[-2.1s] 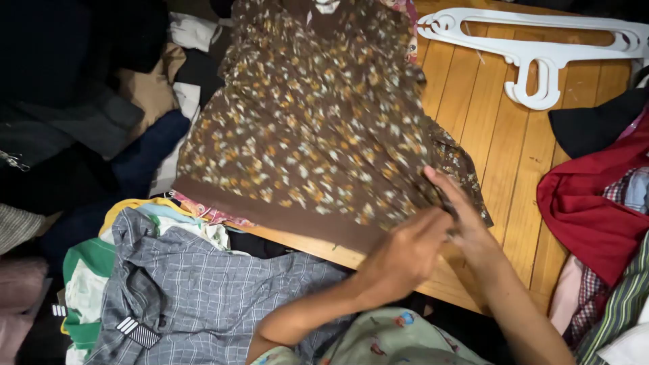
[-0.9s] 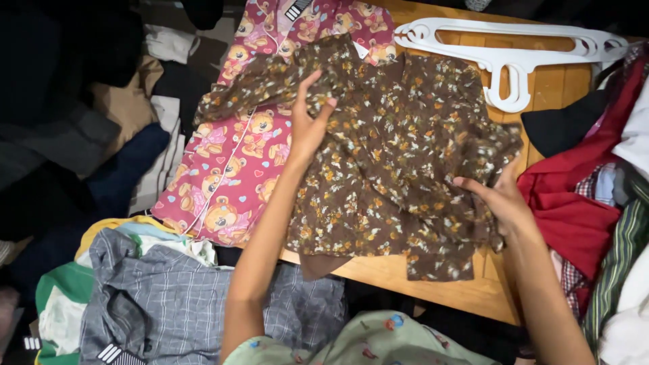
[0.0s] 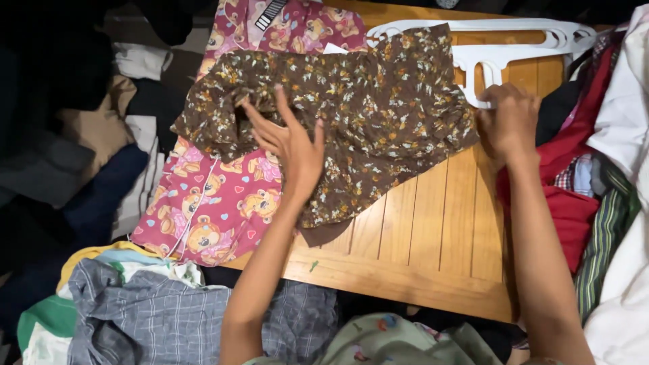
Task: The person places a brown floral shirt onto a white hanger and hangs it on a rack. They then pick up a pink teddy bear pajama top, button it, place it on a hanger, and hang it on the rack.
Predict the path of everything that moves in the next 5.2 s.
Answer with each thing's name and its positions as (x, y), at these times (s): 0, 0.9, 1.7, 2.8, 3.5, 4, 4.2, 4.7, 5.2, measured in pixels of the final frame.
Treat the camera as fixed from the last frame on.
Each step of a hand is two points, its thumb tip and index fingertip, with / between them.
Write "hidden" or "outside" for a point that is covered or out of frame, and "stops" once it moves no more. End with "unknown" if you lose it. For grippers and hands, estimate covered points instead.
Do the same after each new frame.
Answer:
brown floral shirt: (340, 122) (347, 118) (353, 121) stops
white plastic hanger: (485, 46) (492, 45) (495, 45) (484, 45) (486, 53) (486, 59) stops
left hand: (317, 119)/(272, 86) (354, 130)/(341, 106) (351, 127)/(337, 107) (347, 128)/(335, 108) stops
right hand: (484, 111)/(483, 101) (483, 104)/(497, 97) (514, 79)/(508, 76) (499, 89)/(499, 70) (490, 92)/(511, 85) (458, 98)/(494, 106) (464, 95)/(513, 83) (476, 98)/(509, 85) (490, 104)/(494, 99)

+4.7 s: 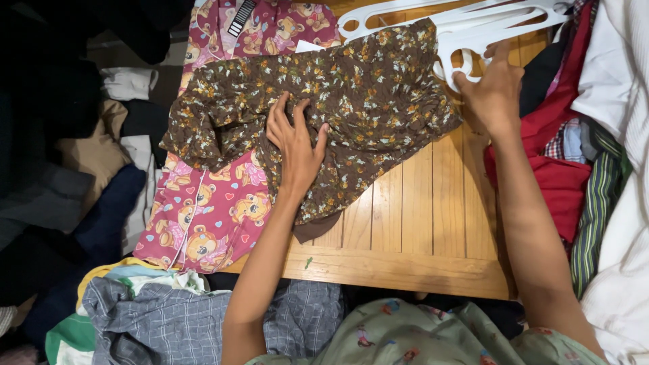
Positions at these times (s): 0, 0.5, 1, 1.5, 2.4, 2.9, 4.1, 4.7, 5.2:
brown floral shirt: (330, 115) (329, 116) (327, 118) (326, 119) (311, 126) (307, 130) (310, 112) stops
white plastic hanger: (458, 31) (459, 34) (459, 42) (458, 42) (462, 50) (437, 68) (488, 28) (436, 108) (409, 162)
left hand: (324, 122)/(308, 102) (323, 123)/(308, 104) (361, 153)/(349, 124) (347, 150)/(348, 150) (308, 122)/(315, 125) (287, 118)/(291, 114) (302, 124)/(302, 135) (341, 153)/(324, 135) (323, 135)/(324, 135)
right hand: (455, 73)/(488, 55) (471, 77)/(475, 71) (458, 83)/(461, 50) (455, 80)/(458, 58) (420, 80)/(458, 76) (407, 98)/(420, 70) (462, 72)/(483, 41) (400, 125)/(434, 124) (401, 150)/(410, 163)

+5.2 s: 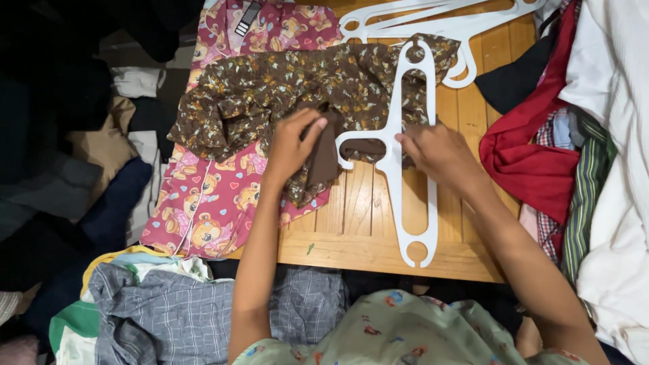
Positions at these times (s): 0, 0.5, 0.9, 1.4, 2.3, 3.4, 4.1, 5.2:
brown floral shirt: (314, 101) (315, 101) (317, 100) (320, 103) (331, 100) (338, 121) (350, 133) (352, 132)
white plastic hanger: (408, 150) (418, 152) (419, 168) (388, 190) (412, 190) (393, 159) (392, 159) (389, 153)
left hand: (326, 124)/(327, 125) (304, 126)/(303, 115) (318, 141)/(313, 134) (339, 123)/(347, 113) (369, 149)/(382, 137) (408, 143)/(406, 134) (377, 132)/(396, 102) (381, 122)/(397, 95)
right hand: (400, 137)/(409, 151) (404, 137)/(410, 118) (411, 156)/(423, 142) (405, 183)/(397, 168) (420, 183)/(415, 169) (425, 151)/(420, 107) (442, 137)/(429, 102) (434, 136)/(438, 105)

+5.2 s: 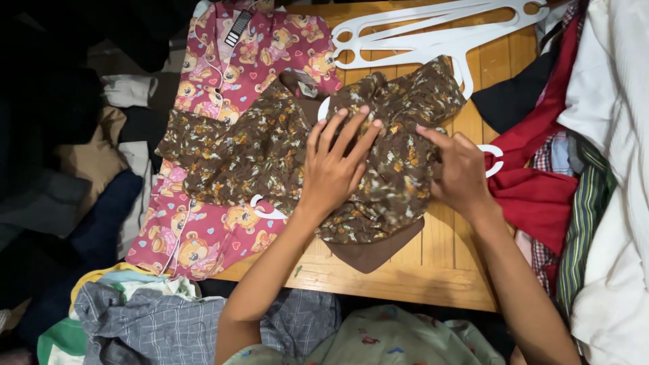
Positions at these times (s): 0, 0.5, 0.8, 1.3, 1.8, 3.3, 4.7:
brown floral shirt: (335, 157) (328, 166) (364, 132) (373, 128) (365, 123) (365, 124) (359, 137)
white plastic hanger: (373, 177) (370, 180) (415, 118) (430, 119) (436, 114) (427, 113) (415, 123)
left hand: (364, 148)/(379, 123) (397, 196)/(403, 193) (359, 155)/(368, 143) (316, 124)/(303, 114) (267, 111)/(278, 110) (300, 113)/(282, 104) (292, 122)/(289, 125)
right hand: (421, 160)/(423, 131) (414, 161)/(420, 137) (449, 138)/(478, 100) (466, 133)/(503, 92) (474, 131)/(516, 90) (475, 137)/(513, 93) (450, 135)/(489, 102)

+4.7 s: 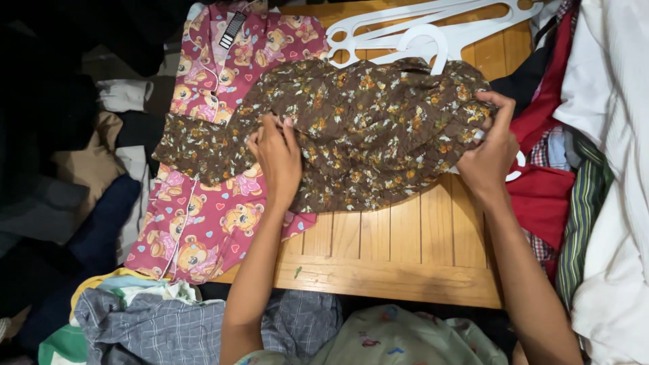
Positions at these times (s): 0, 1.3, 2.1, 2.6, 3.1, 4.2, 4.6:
brown floral shirt: (355, 137) (357, 142) (355, 138) (359, 128) (353, 149) (353, 150) (354, 144)
white plastic hanger: (411, 122) (403, 132) (411, 123) (431, 104) (404, 126) (417, 123) (420, 120)
left hand: (287, 124)/(285, 127) (284, 116)/(283, 122) (265, 115)/(274, 131) (312, 131)/(305, 156) (293, 116)/(290, 106) (321, 136)/(303, 106) (266, 113)/(260, 107)
right hand: (446, 132)/(483, 99) (437, 143)/(471, 97) (457, 133)/(487, 100) (477, 126)/(511, 101) (439, 127)/(478, 100) (472, 125)/(503, 100) (468, 123)/(504, 98)

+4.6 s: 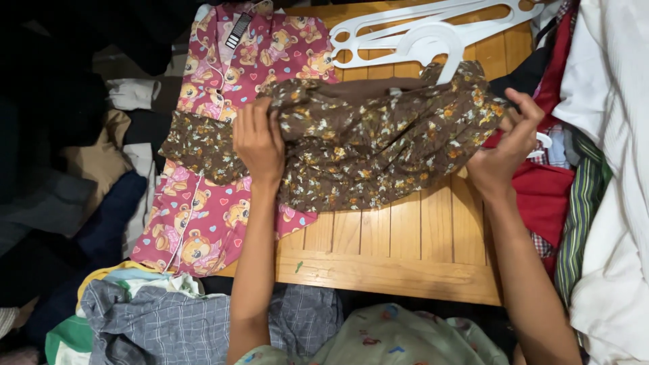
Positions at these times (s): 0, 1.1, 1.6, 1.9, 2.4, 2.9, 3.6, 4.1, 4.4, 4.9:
brown floral shirt: (360, 140) (356, 143) (360, 150) (360, 152) (358, 150) (360, 153) stops
white plastic hanger: (426, 117) (416, 137) (409, 138) (411, 141) (410, 136) (415, 135) (413, 139) (417, 137) (414, 147) (417, 136)
left hand: (274, 108)/(268, 102) (231, 112)/(220, 100) (342, 147)/(339, 146) (351, 170)/(353, 167) (372, 179)/(366, 178) (313, 125)/(298, 118) (314, 136)/(305, 136) (319, 135)/(319, 138) (298, 117)/(293, 114) (316, 127)/(317, 125)
right hand: (474, 120)/(510, 94) (453, 141)/(498, 123) (466, 130)/(490, 117) (471, 125)/(486, 107) (463, 121)/(493, 107) (462, 130)/(491, 115) (446, 155)/(481, 119) (474, 129)/(491, 111) (459, 142)/(484, 125) (464, 134)/(500, 111)

